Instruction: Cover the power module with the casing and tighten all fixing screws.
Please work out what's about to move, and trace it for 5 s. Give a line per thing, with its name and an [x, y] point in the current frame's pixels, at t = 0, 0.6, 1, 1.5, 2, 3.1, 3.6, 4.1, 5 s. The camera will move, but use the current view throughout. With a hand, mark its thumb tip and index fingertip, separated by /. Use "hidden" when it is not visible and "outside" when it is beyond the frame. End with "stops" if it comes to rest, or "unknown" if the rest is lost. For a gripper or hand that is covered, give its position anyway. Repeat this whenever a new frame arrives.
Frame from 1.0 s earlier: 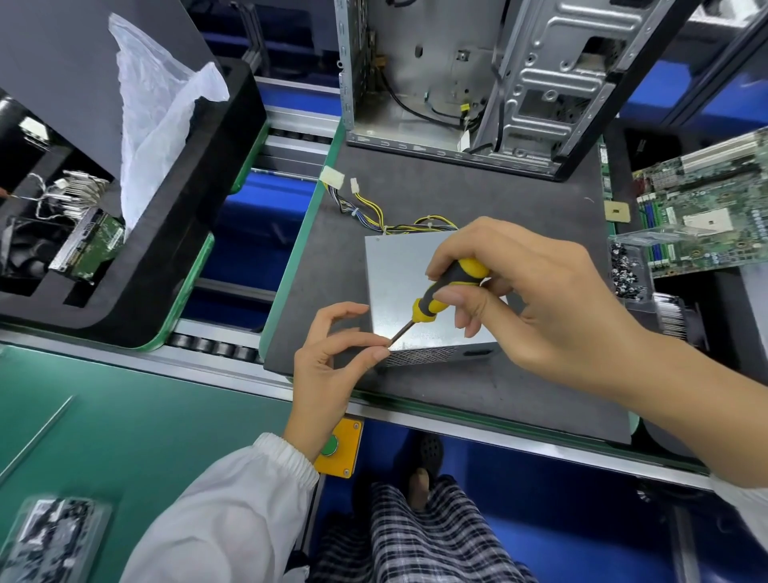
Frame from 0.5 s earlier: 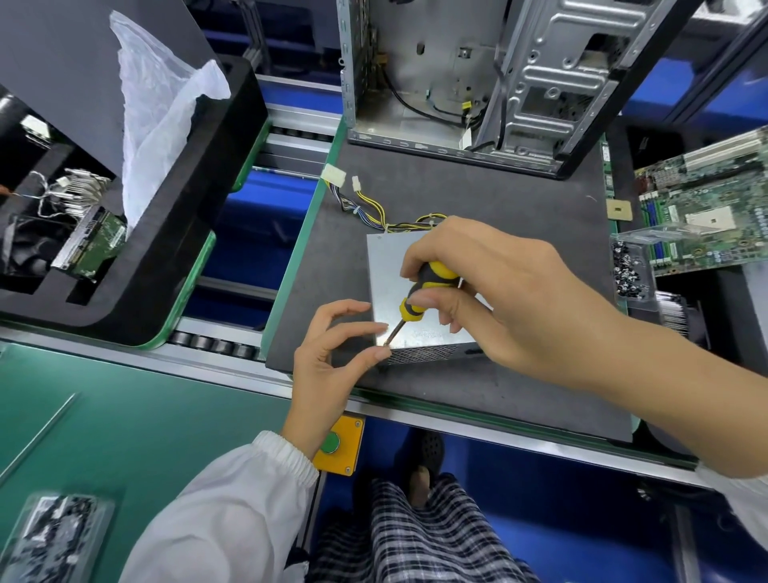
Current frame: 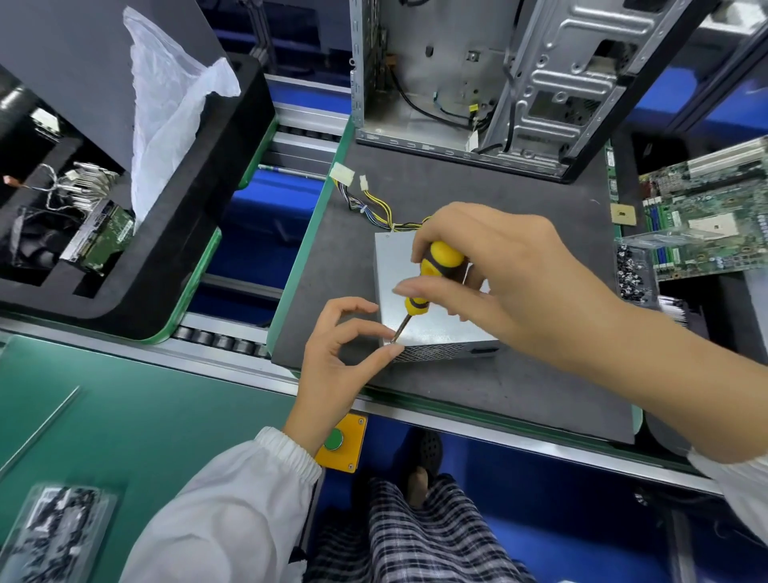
yellow and black screwdriver: [421, 297] [413, 296] [415, 290] [405, 281] [407, 283] [407, 286] [403, 282] [525, 209] [538, 322]
grey metal power supply with cables: [432, 296] [432, 296] [432, 296] [432, 296] [432, 296] [432, 296] [432, 296] [432, 296] [467, 289]
left hand: [403, 343]/[396, 335] [410, 330]/[402, 327] [419, 325]/[406, 322] [410, 308]/[420, 296] [412, 310]/[403, 288] [435, 303]/[444, 266] [431, 308]/[421, 269] [468, 289]/[457, 215] [432, 283]/[414, 269]
right hand: [402, 279]/[428, 264] [412, 252]/[463, 239] [372, 246]/[417, 227] [389, 246]/[426, 228] [445, 259]/[389, 252] [385, 229]/[454, 230] [453, 247]/[411, 251] [578, 186]/[583, 179] [547, 343]/[552, 330]

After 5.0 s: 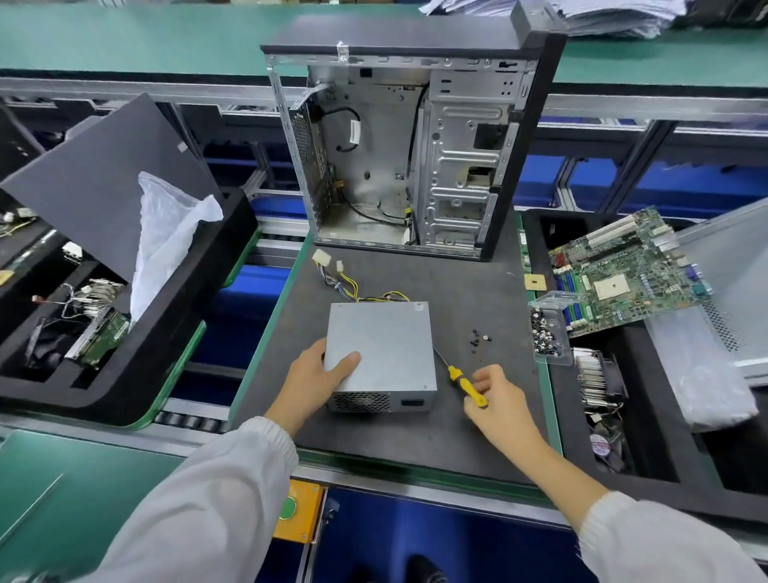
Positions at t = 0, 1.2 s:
yellow and black screwdriver: [460, 379] [177, 538]
left hand: [356, 352]/[347, 342] [152, 527]/[156, 549]
right hand: [469, 397]/[471, 385] [279, 501]/[295, 499]

